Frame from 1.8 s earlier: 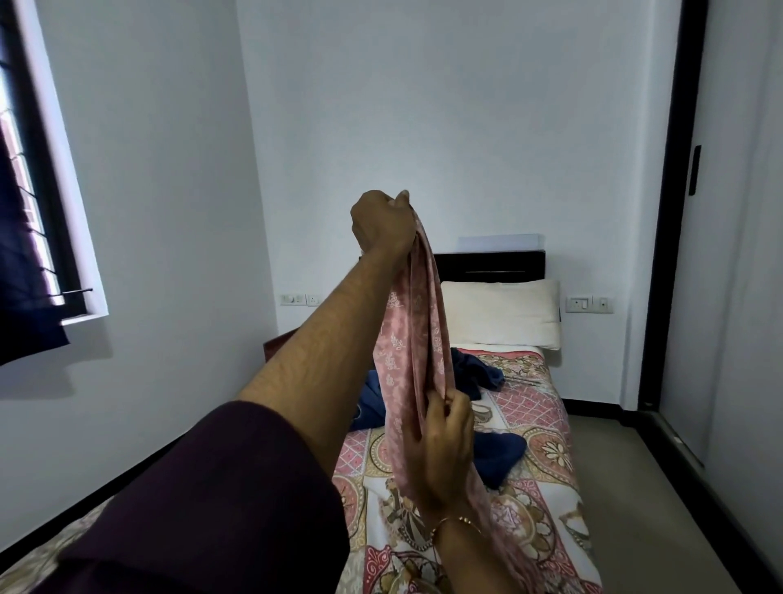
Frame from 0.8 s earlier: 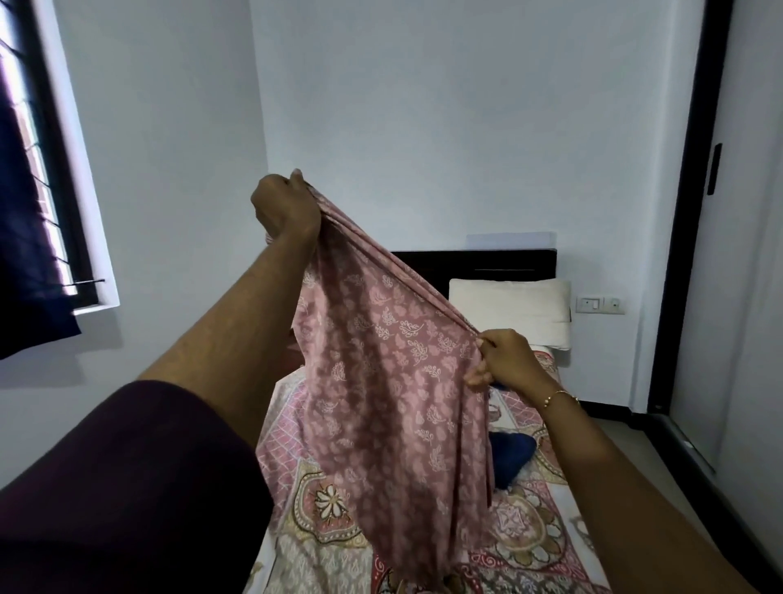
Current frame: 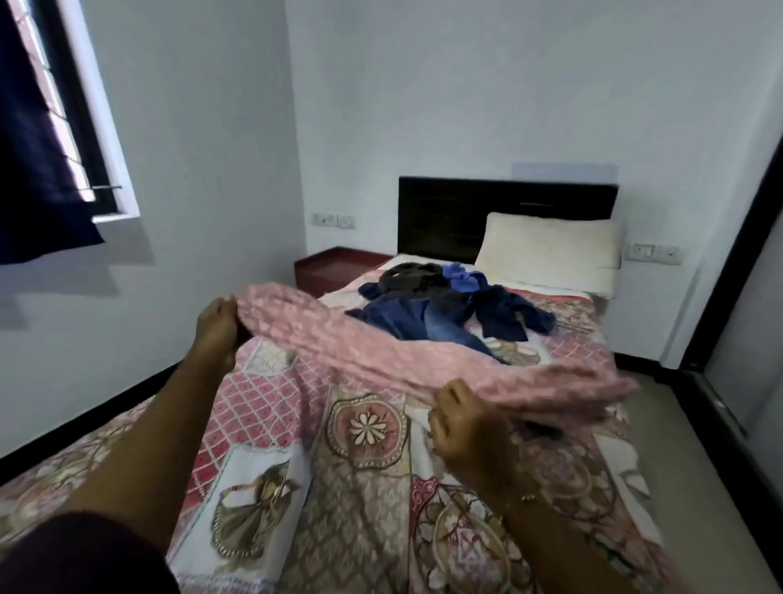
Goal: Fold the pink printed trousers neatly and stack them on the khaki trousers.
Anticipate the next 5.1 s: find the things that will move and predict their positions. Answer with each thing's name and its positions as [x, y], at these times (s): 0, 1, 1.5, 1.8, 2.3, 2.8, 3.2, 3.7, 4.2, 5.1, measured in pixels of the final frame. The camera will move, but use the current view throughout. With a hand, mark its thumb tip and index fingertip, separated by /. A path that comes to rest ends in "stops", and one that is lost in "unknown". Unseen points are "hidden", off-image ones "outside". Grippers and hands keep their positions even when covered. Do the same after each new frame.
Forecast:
pink printed trousers: [422, 365] [372, 470] [344, 479] [356, 476] [351, 476] [355, 480] [360, 470] [355, 476] [359, 481] [350, 478]
left hand: [233, 297]/[247, 303] [210, 453]/[203, 467] [427, 470]/[423, 442] [510, 524]/[494, 460] [429, 406]/[437, 415] [539, 493]/[532, 464] [507, 437]/[501, 406] [541, 492]/[534, 473] [549, 519]/[542, 487] [471, 430]/[494, 449]
right hand: [439, 405]/[441, 414] [419, 504]/[423, 511] [530, 504]/[542, 510] [517, 467]/[522, 456] [517, 465]/[526, 463] [552, 482]/[554, 476] unknown

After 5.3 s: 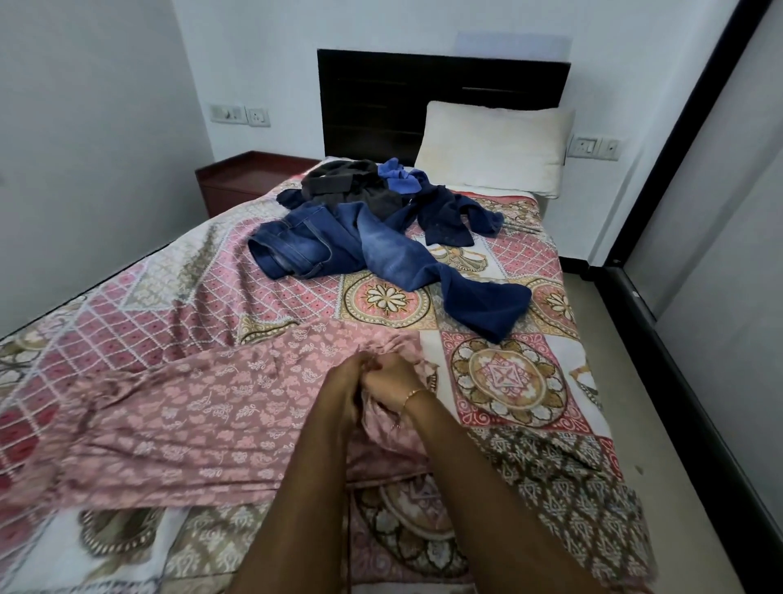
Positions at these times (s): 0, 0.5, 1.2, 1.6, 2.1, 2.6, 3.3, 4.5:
pink printed trousers: [245, 419] [236, 420] [217, 415] [185, 426] [192, 428] [239, 421] [244, 429] [241, 434]
left hand: [376, 359]/[382, 372] [380, 374]/[386, 348] [311, 372]/[329, 370] [245, 377]/[259, 375] [248, 379]/[262, 355] [399, 361]/[406, 336] [380, 378]/[379, 364] [346, 376]/[307, 356]
right hand: [369, 369]/[365, 382] [373, 402]/[379, 373] [313, 387]/[323, 360] [276, 362]/[279, 345] [264, 399]/[275, 365] [397, 319]/[381, 339] [324, 337]/[321, 321] [383, 373]/[395, 373]

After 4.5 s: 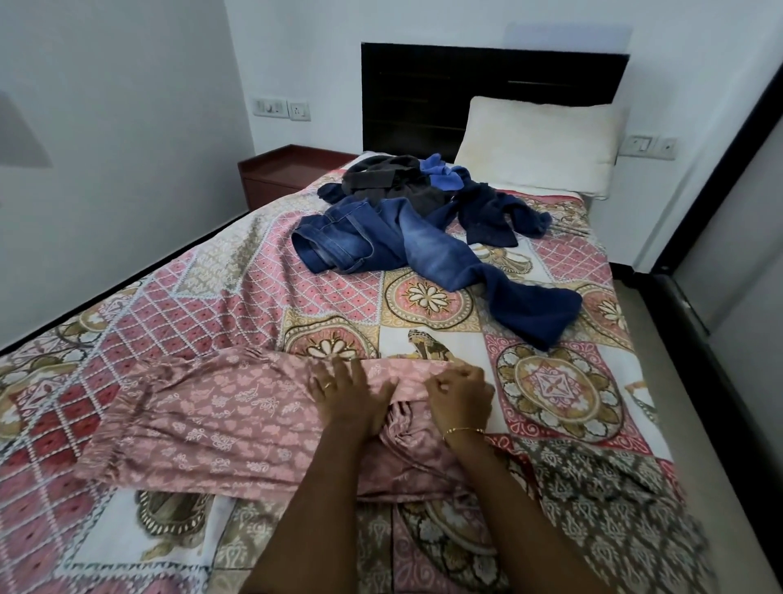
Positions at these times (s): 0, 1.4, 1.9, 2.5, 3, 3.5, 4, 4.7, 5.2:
pink printed trousers: [288, 426] [227, 426] [244, 422] [188, 422] [179, 416] [185, 418] [92, 414] outside outside
left hand: [392, 376]/[352, 352] [295, 370]/[276, 358] [333, 373]/[317, 354] [160, 368]/[191, 386] [116, 400]/[132, 419] [145, 399]/[139, 412] outside/[45, 440] outside unknown
right hand: [429, 375]/[440, 376] [313, 390]/[325, 358] [339, 379]/[368, 370] [164, 377]/[223, 347] [191, 403]/[200, 361] [177, 368]/[195, 379] [165, 335]/[121, 351] outside outside

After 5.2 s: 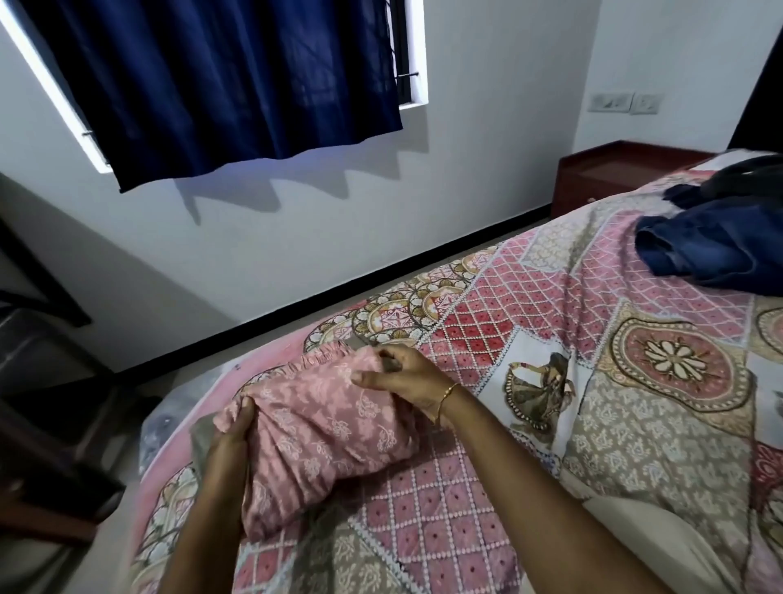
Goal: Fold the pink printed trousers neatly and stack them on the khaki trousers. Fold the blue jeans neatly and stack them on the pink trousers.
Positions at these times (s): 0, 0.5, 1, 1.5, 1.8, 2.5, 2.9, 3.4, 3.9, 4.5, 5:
pink printed trousers: [321, 429] [289, 421] [306, 412] [313, 420] [318, 421] hidden hidden hidden hidden hidden hidden
blue jeans: [728, 245] [728, 245] [728, 245] [728, 245] [728, 245] [728, 245] [728, 245] outside outside outside outside
left hand: [256, 394]/[267, 399] [220, 401]/[218, 406] [292, 374]/[272, 357] [317, 399]/[285, 367] [314, 394]/[280, 370] [767, 353]/[740, 315] outside outside outside unknown
right hand: [349, 376]/[354, 366] [320, 346]/[327, 336] [336, 360]/[336, 344] [321, 388]/[325, 355] [347, 379]/[351, 348] [760, 367]/[766, 350] outside outside outside outside outside

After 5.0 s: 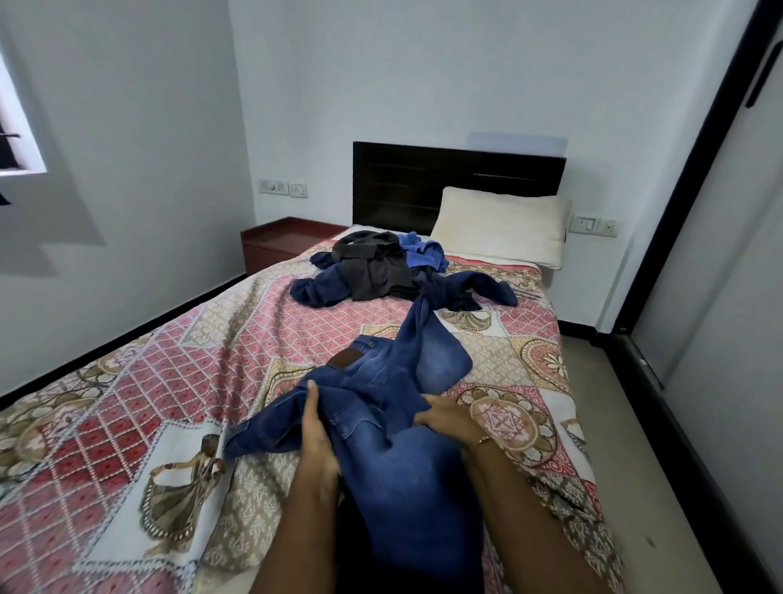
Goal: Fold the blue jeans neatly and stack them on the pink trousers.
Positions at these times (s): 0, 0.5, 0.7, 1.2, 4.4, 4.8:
blue jeans: [385, 435] [390, 449] [398, 438] [435, 296] [452, 36] [464, 26]
left hand: [321, 380]/[362, 386] [375, 400]/[379, 411] [381, 398]/[394, 403] [448, 219]/[469, 216] outside outside
right hand: [413, 425]/[403, 411] [414, 375]/[429, 401] [408, 399]/[430, 396] [484, 243]/[477, 237] outside outside

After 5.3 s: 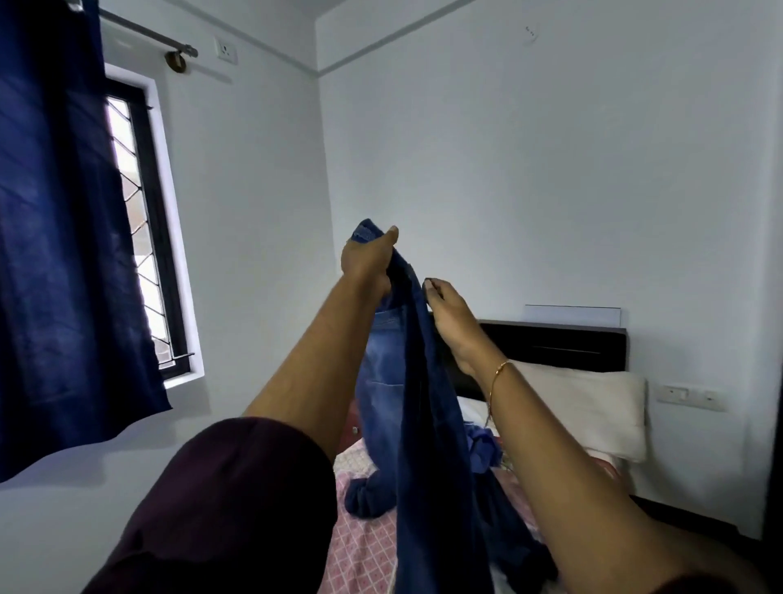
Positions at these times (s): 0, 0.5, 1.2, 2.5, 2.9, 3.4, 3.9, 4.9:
blue jeans: [422, 429] [449, 436] [480, 394] [464, 412] [529, 389] [572, 442] [508, 458] outside
left hand: [396, 232]/[383, 243] [415, 242]/[408, 258] [453, 140]/[440, 156] [425, 151]/[417, 159] [389, 195]/[380, 205] [420, 285]/[420, 292] [362, 390]/[361, 386] outside
right hand: [421, 287]/[420, 280] [483, 420]/[489, 422] [535, 384]/[527, 398] [525, 445]/[523, 446] [614, 403]/[619, 415] [671, 461]/[664, 460] [582, 451]/[579, 439] outside

